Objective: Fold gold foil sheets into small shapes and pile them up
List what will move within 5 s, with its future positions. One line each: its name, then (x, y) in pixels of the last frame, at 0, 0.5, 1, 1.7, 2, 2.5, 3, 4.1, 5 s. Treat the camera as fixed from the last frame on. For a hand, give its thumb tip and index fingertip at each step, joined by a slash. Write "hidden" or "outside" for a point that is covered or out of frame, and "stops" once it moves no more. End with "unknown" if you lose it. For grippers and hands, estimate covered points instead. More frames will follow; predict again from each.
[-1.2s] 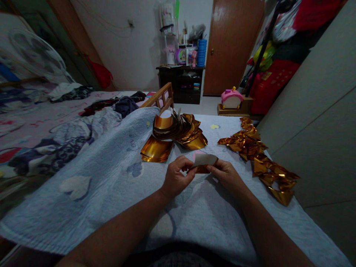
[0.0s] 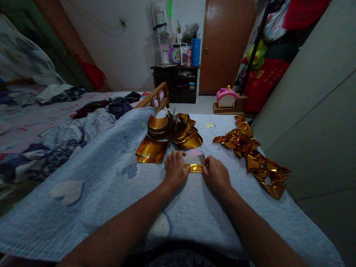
gold foil sheet with white backing: (195, 165) (195, 168) (193, 168) (198, 168) (197, 168) (197, 167) (197, 171) (199, 173) (196, 165)
left hand: (187, 165)/(185, 156) (190, 169)/(192, 169) (189, 169)/(191, 168) (186, 169)/(192, 167) (189, 171)/(193, 168) (192, 168)/(194, 168) (194, 168)/(193, 165) (198, 172)/(197, 166) (186, 164)/(192, 162)
right hand: (205, 166)/(205, 164) (200, 166)/(197, 168) (191, 167)/(198, 165) (212, 167)/(212, 164) (202, 173)/(201, 170) (204, 169)/(200, 167) (202, 166)/(202, 167) (206, 162)/(206, 164) (208, 167)/(207, 167)

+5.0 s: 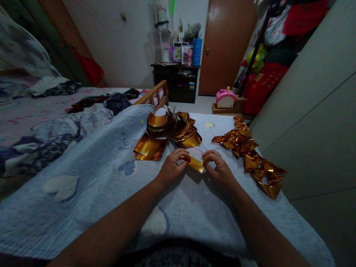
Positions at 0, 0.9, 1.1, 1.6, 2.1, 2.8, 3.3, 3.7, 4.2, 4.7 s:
gold foil sheet with white backing: (195, 164) (193, 173) stops
left hand: (185, 162)/(190, 160) (189, 174)/(193, 171) (192, 177)/(193, 176) (193, 174)/(192, 175) (195, 173)/(191, 175) (192, 172)/(190, 174) (194, 171)/(192, 173) (193, 172)/(193, 171) stops
right hand: (207, 165)/(205, 166) (198, 176)/(194, 175) (198, 177)/(195, 176) (197, 172)/(197, 174) (196, 171)/(198, 174) (196, 171)/(199, 174) (196, 170)/(198, 173) (196, 169)/(198, 173) (197, 169)/(198, 172) (195, 171)/(198, 166)

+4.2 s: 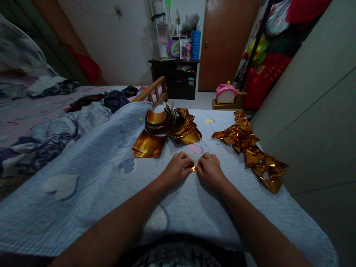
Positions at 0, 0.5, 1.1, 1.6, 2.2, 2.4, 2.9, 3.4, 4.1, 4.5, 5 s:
gold foil sheet with white backing: (194, 168) (194, 168) (196, 168) (193, 161) (194, 160) (194, 156) (196, 155) (197, 159) (197, 164) (196, 167) (195, 167)
left hand: (192, 169)/(194, 168) (191, 169)/(194, 168) (192, 170)/(194, 165) (191, 169)/(191, 147) (191, 166)/(191, 144) (190, 164)/(190, 143) (192, 169)/(192, 143) (187, 166)/(194, 154) (195, 174)/(194, 173) (196, 174)/(195, 175) (190, 173)/(192, 174)
right hand: (197, 166)/(198, 168) (195, 167)/(198, 162) (202, 164)/(203, 158) (196, 168)/(199, 159) (200, 168)/(200, 167) (200, 163)/(200, 154) (202, 156)/(204, 153) (203, 159)/(205, 149) (206, 162)/(203, 157) (203, 167)/(198, 169) (196, 174)/(194, 171)

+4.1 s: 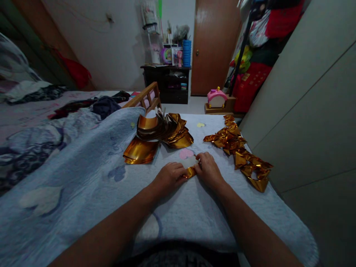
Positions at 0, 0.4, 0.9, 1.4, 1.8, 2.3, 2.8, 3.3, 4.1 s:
right hand: (199, 165)/(195, 161) (195, 170)/(190, 173) (189, 178)/(187, 175) (191, 175)/(187, 177) (189, 177)/(187, 177) (189, 176)/(188, 178) (189, 173)/(189, 177) stops

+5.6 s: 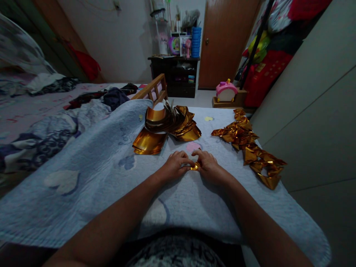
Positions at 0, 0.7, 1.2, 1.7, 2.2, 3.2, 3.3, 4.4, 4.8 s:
gold foil sheet with white backing: (194, 164) (198, 160) (196, 161) (196, 160) (196, 152) (200, 174) (200, 175) (196, 172) (197, 164)
left hand: (191, 169)/(195, 167) (195, 168)/(196, 167) (192, 167)/(193, 154) (192, 170)/(194, 145) (192, 155)/(192, 153) (199, 168)/(197, 167) (200, 170)/(198, 166) (198, 159)/(197, 162) (192, 163)/(192, 155)
right hand: (199, 167)/(191, 157) (206, 156)/(208, 157) (202, 158)/(203, 154) (203, 160)/(201, 153) (197, 162)/(195, 154) (195, 158)/(197, 159) (196, 158)/(197, 159) (198, 157)/(200, 160) (203, 152)/(204, 155)

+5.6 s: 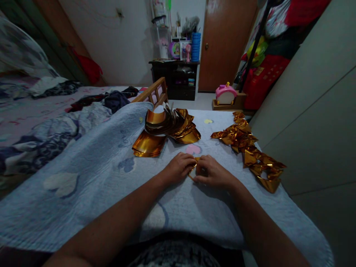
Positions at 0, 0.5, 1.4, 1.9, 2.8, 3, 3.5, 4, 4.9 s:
right hand: (196, 178)/(198, 175) (197, 175)/(197, 178) (194, 171)/(195, 169) (194, 171)/(196, 171) (192, 172)/(196, 177) (193, 172)/(196, 176) (194, 170)/(195, 175) stops

